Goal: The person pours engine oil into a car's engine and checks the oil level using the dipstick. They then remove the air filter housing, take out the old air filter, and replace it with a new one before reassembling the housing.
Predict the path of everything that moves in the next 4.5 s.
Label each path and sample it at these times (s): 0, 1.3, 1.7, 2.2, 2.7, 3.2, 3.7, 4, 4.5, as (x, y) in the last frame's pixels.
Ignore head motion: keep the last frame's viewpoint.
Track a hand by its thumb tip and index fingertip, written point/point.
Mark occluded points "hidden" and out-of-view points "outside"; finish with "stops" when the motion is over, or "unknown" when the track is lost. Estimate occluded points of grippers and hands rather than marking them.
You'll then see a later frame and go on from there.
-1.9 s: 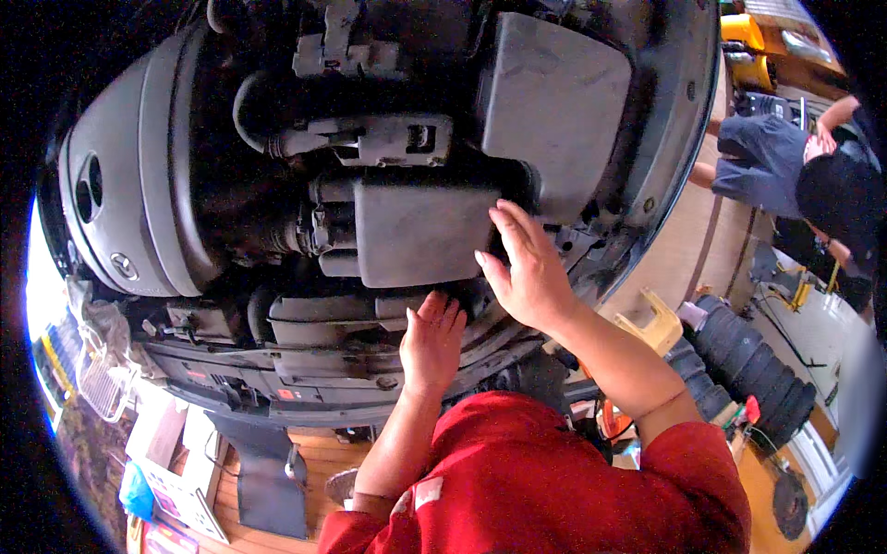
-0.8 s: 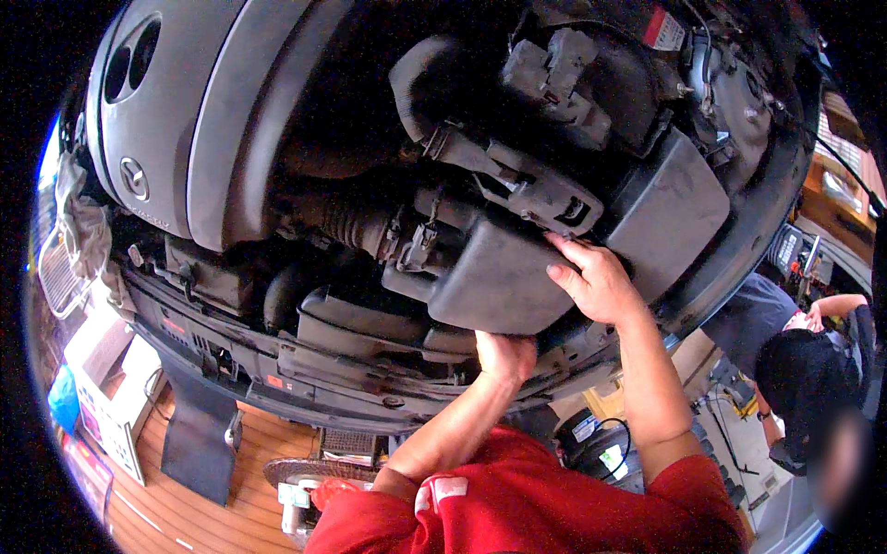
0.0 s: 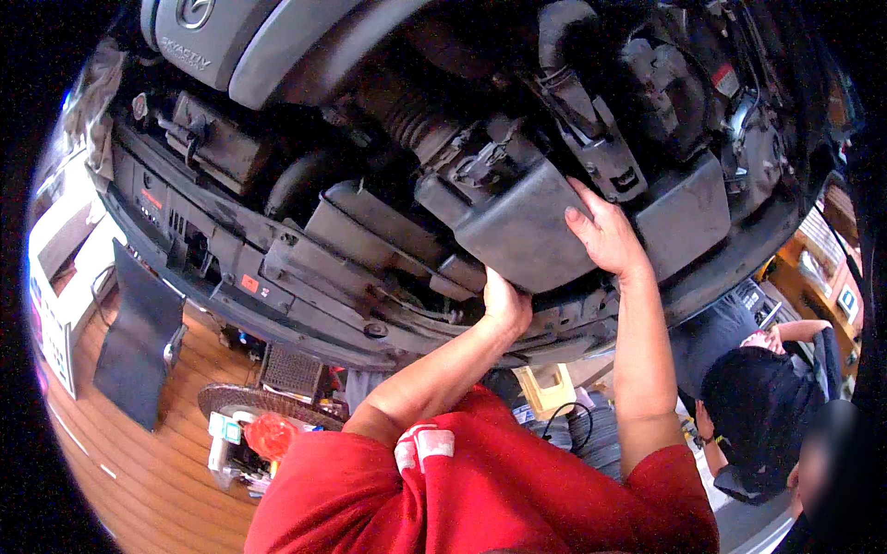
dark gray air filter housing lid: (527, 229) (573, 247) (583, 253) (584, 255) (581, 260) (582, 263) (552, 226) (538, 224) (535, 194)
pleated air filter with black frame: hidden (536, 207) (540, 200) (537, 200) (533, 198) (585, 293) (598, 426) (567, 444) (560, 479)
left hand: (489, 251)/(512, 242) (480, 292)/(506, 300) (492, 298)/(510, 303) (497, 293)/(514, 303) (495, 297)/(513, 299) (490, 293)/(518, 290) (490, 258)/(499, 258) (489, 238)/(508, 236) (501, 207)/(518, 197)
right hand: (565, 210)/(574, 180) (497, 241)/(500, 236) (502, 233)/(516, 224) (484, 218)/(519, 217) (523, 216)/(528, 221) (584, 317)/(583, 317) (585, 466)/(598, 465) (561, 477)/(566, 476) (544, 499)/(549, 500)

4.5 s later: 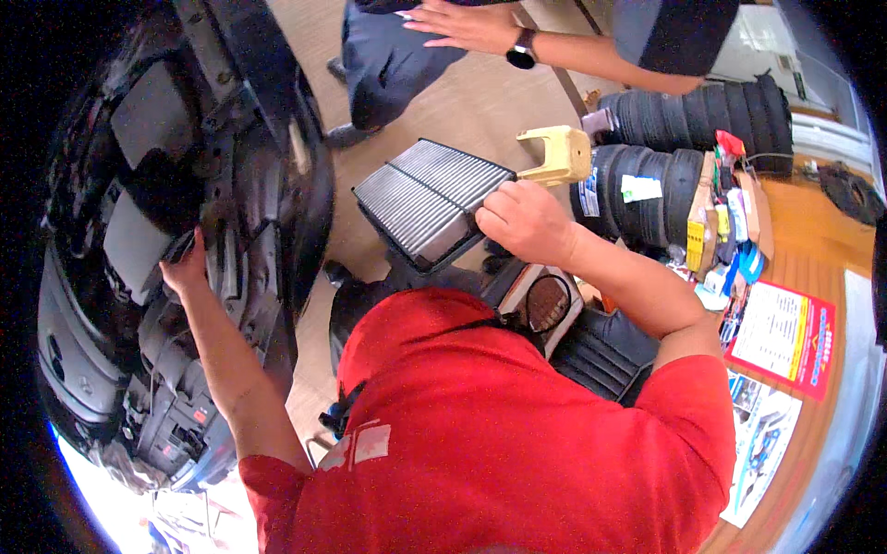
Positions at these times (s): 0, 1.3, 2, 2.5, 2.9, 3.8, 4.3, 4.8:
pleated air filter with black frame: (431, 198) (494, 179) (524, 161) (580, 140) (584, 114) outside outside outside
left hand: (162, 249)/(168, 230) (406, 195)/(401, 157) (412, 166)/(455, 170) (537, 121)/(533, 124) (541, 98)/(537, 95) outside outside outside
right hand: (495, 231)/(494, 222) (567, 197)/(568, 191) (581, 167)/(584, 160) (612, 154)/(607, 157) (617, 127)/(610, 127) (615, 1)/outside outside outside

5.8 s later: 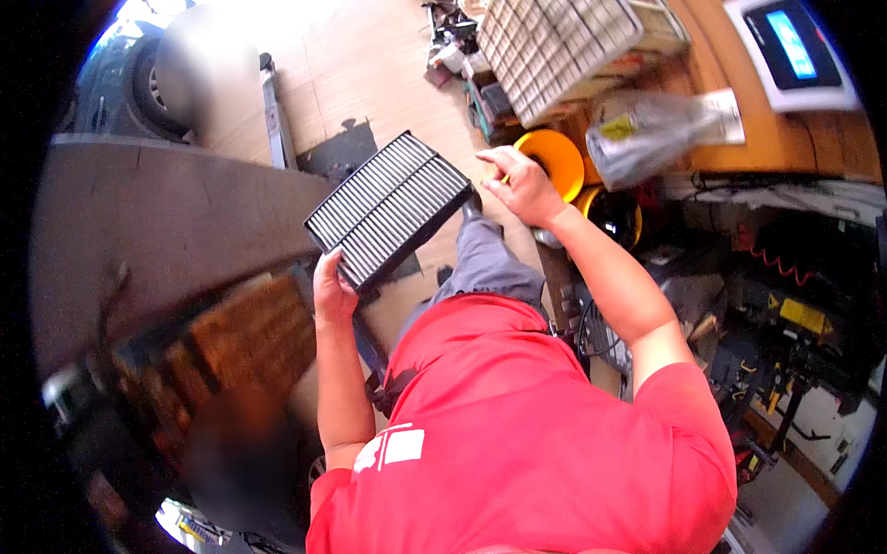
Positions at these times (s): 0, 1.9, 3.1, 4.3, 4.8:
pleated air filter with black frame: (387, 208) (347, 40) (452, 116) (454, 107) (448, 112)
left hand: (339, 250)/(345, 237) (365, 36)/(366, 50) (472, 103)/(472, 113) stops
right hand: (492, 180)/(482, 155) outside unknown

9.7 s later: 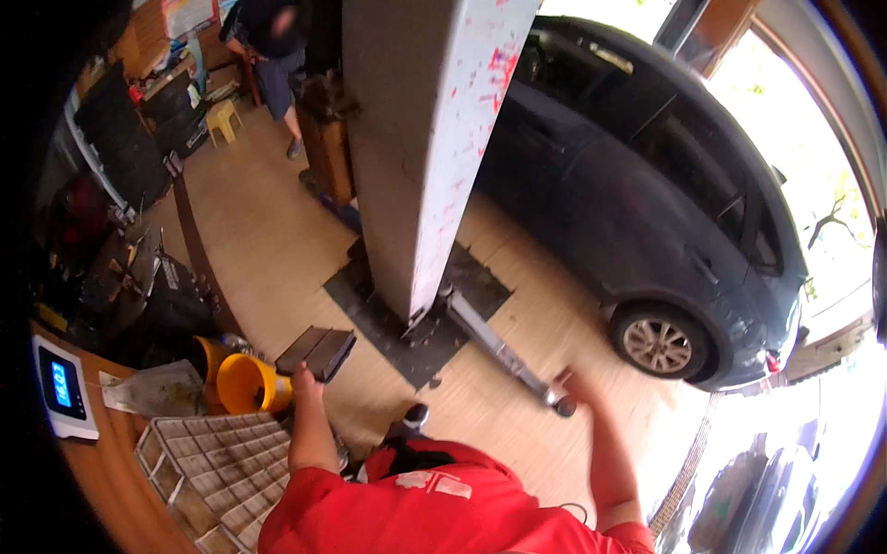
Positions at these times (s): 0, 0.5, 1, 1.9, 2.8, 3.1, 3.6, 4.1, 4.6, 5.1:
pleated air filter with black frame: (316, 352) (330, 349) (334, 348) (311, 348) (268, 335) (239, 280) (207, 187) (205, 138) (232, 91) (250, 54)
left hand: (304, 358)/(312, 356) (319, 352)/(318, 349) (321, 354)/(320, 355) (298, 354)/(299, 355) (255, 350)/(242, 346) (232, 295)/(223, 292) (201, 205)/(192, 201) (203, 148)/(204, 144) (211, 112)/(202, 111) (237, 68)/(239, 69)
right hand: (563, 382)/(561, 382) (507, 424)/(509, 407) (503, 476)/(499, 466) (497, 473)/(492, 473) (394, 324)/(402, 326) (277, 244)/(287, 238) (224, 178)/(232, 186) (215, 136)/(218, 143) (236, 95)/(243, 94) (252, 62)/(261, 57)

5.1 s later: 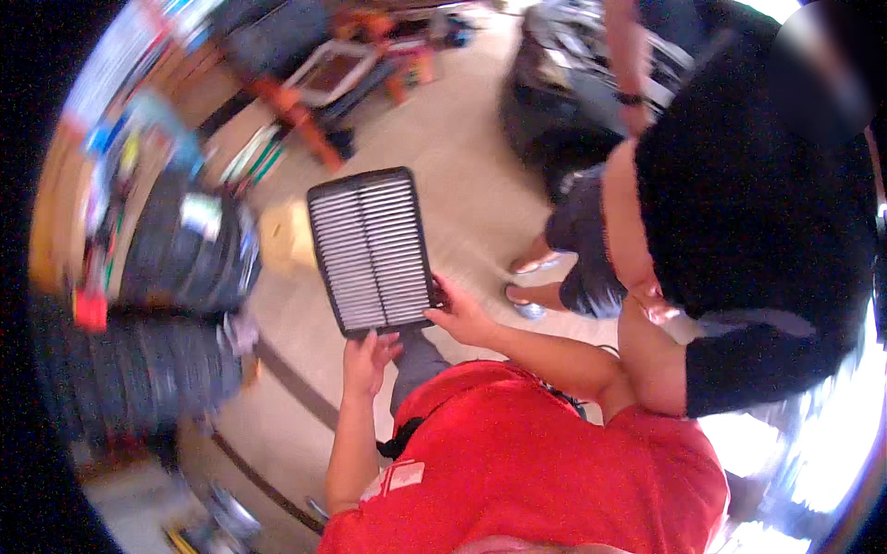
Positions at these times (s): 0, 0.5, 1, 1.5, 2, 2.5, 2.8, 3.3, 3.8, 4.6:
dark gray air filter housing lid: hidden (584, 49) (584, 49) (584, 49) (578, 60) (586, 58) (599, 41) stops
pleated air filter with black frame: (371, 252) (436, 149) (450, 57) (557, 71) (580, 90) (576, 91) (574, 85) (573, 55) (574, 69) hidden
left hand: (373, 330)/(374, 318) (382, 103)/(378, 92) (407, 39)/(411, 45) (518, 26)/(521, 41) (559, 53)/(562, 70) (565, 52)/(571, 69) (574, 37)/(571, 55) (578, 20)/(573, 36) (579, 19)/(573, 35) (575, 28)/(564, 43)
right hand: (429, 308)/(433, 265) (473, 198)/(476, 175) (501, 63)/(497, 71) (566, 75)/(575, 85) (580, 83)/(587, 96) (572, 77)/(577, 92) (570, 70)/(573, 84) (572, 60)/(567, 70) (577, 74)/(575, 79) (586, 79)/(578, 77)

